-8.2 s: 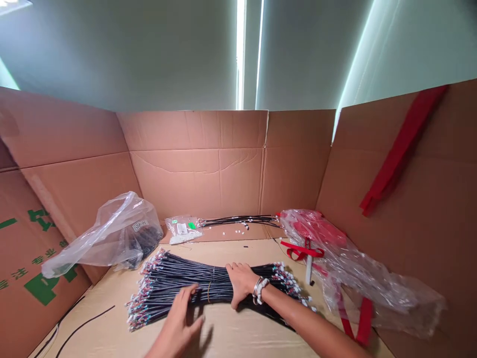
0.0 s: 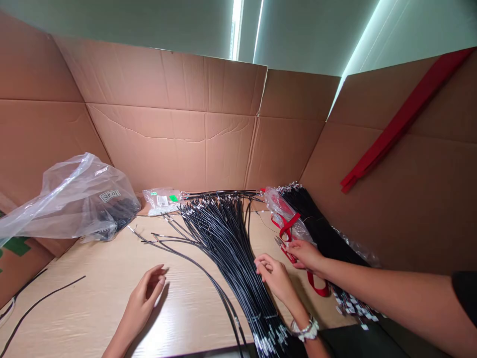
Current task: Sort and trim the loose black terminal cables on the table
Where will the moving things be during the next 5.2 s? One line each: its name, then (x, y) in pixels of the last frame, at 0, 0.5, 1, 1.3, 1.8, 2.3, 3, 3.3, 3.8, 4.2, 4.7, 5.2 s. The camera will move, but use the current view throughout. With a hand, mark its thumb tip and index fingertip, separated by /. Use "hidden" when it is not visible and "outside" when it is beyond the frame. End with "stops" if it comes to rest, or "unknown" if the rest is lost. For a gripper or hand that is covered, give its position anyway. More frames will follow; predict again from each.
fanned bundle of black terminal cables: (235, 259) (235, 259) (235, 259) (232, 258) (225, 262) (217, 267) (197, 256) (190, 249) (196, 241) stops
small red thread snips: hidden (279, 248) (266, 237) hidden hidden hidden hidden (229, 216) (264, 222) (260, 233) (272, 231) hidden
left hand: (164, 279)/(164, 269) (165, 280)/(166, 270) (206, 305)/(213, 283) (220, 308)/(224, 284) (232, 311)/(232, 287) (224, 314)/(238, 300) (200, 288)/(213, 282) (203, 257)/(209, 259) (195, 230)/(195, 221) (209, 251)/(203, 226) (206, 240)/(201, 231) (208, 243)/(206, 244)
right hand: (285, 247)/(285, 248) (282, 250)/(278, 249) (261, 237)/(263, 236) (233, 231)/(243, 241) unknown

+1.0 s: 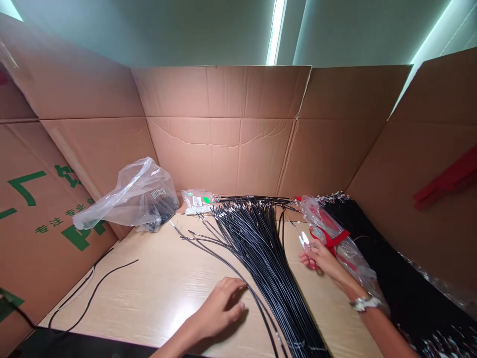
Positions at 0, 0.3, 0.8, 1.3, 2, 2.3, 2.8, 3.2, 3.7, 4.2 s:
fanned bundle of black terminal cables: (270, 266) (267, 266) (260, 269) (252, 272) (233, 257) (225, 249) (231, 242) stops
small red thread snips: (307, 250) hidden hidden hidden hidden (265, 221) (306, 232) (300, 244) (316, 244) hidden
left hand: (243, 309)/(249, 288) (258, 316)/(261, 292) (271, 324)/(269, 298) (261, 324)/(276, 313) (237, 290)/(249, 287) (238, 259)/(244, 262) (229, 231)/(229, 222) (243, 254)/(237, 228) (240, 243)/(235, 233) (243, 245)/(241, 246)
right hand: (300, 248)/(304, 248) (268, 238)/(280, 249) unknown

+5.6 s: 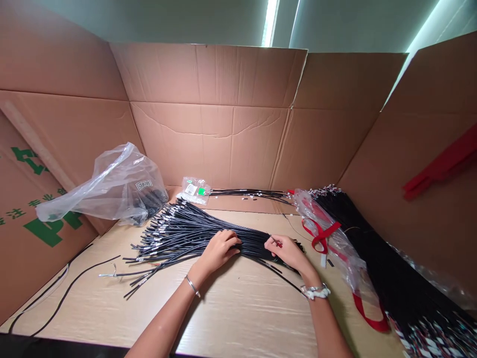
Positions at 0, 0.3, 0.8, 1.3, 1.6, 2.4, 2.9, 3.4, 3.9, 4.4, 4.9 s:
small red thread snips: hidden hidden hidden hidden (279, 241) (273, 243) (270, 246) (270, 247) (280, 242) (292, 237) (304, 231)
single black terminal cable: hidden hidden hidden hidden hidden (226, 222) (222, 223) (222, 226) (217, 229) (217, 229) (227, 228)
left hand: (238, 249)/(240, 245) (224, 250)/(226, 241) (225, 248)/(219, 242) (230, 245)/(224, 246) (222, 237)/(217, 236) (180, 210)/(184, 205) (174, 211)/(178, 203) (176, 212)/(174, 206) (155, 214)/(149, 213) (152, 216)/(145, 214) (158, 211)/(154, 212)
right hand: (267, 246)/(268, 252) (257, 254)/(258, 262) (259, 264)/(256, 265) (257, 256)/(258, 259) (266, 239)/(269, 243) (262, 240)/(265, 244) (260, 244)/(263, 249) (260, 245)/(261, 251) (276, 231)/(280, 248) (277, 248)/(282, 254) (287, 227)/(289, 228)

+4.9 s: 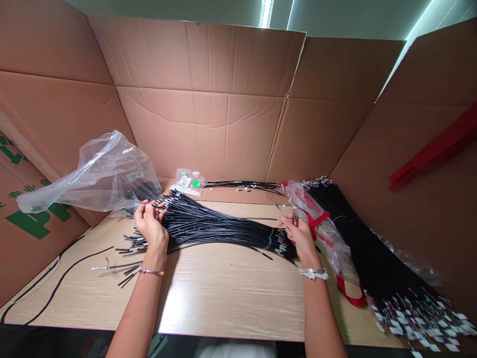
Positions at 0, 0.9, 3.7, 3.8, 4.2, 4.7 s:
small red thread snips: (294, 220) (295, 234) (302, 235) (301, 234) (289, 225) hidden
single black terminal cable: (220, 218) (232, 218) (250, 259) (248, 263) (229, 279) (220, 282)
left hand: (150, 202)/(146, 203) (164, 202)/(163, 200) (106, 262)/(107, 259) (101, 259)/(101, 255) (100, 242)/(96, 231) (148, 230)/(139, 217)
right hand: (278, 216)/(281, 217) (292, 210)/(290, 211) (307, 219)/(309, 226) (302, 219)/(304, 224) (280, 222)/(282, 226) (272, 216)/(270, 219)

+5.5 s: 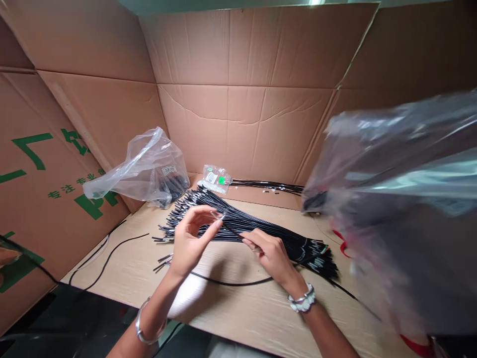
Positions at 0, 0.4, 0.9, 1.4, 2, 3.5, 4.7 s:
single black terminal cable: (235, 284) (235, 284) (235, 284) (235, 284) (235, 284) (235, 284) (249, 303)
left hand: (223, 223)/(216, 212) (208, 225)/(206, 226) (217, 222)/(212, 221) (215, 222)/(210, 221) (178, 240)/(180, 239) (169, 270)/(173, 267) (171, 271)/(172, 268)
right hand: (246, 241)/(237, 238) (249, 239)/(240, 236) (254, 235)/(251, 235) (254, 237)/(249, 238) (267, 234)/(254, 229) (271, 236)/(258, 230) (291, 231)/(282, 223)

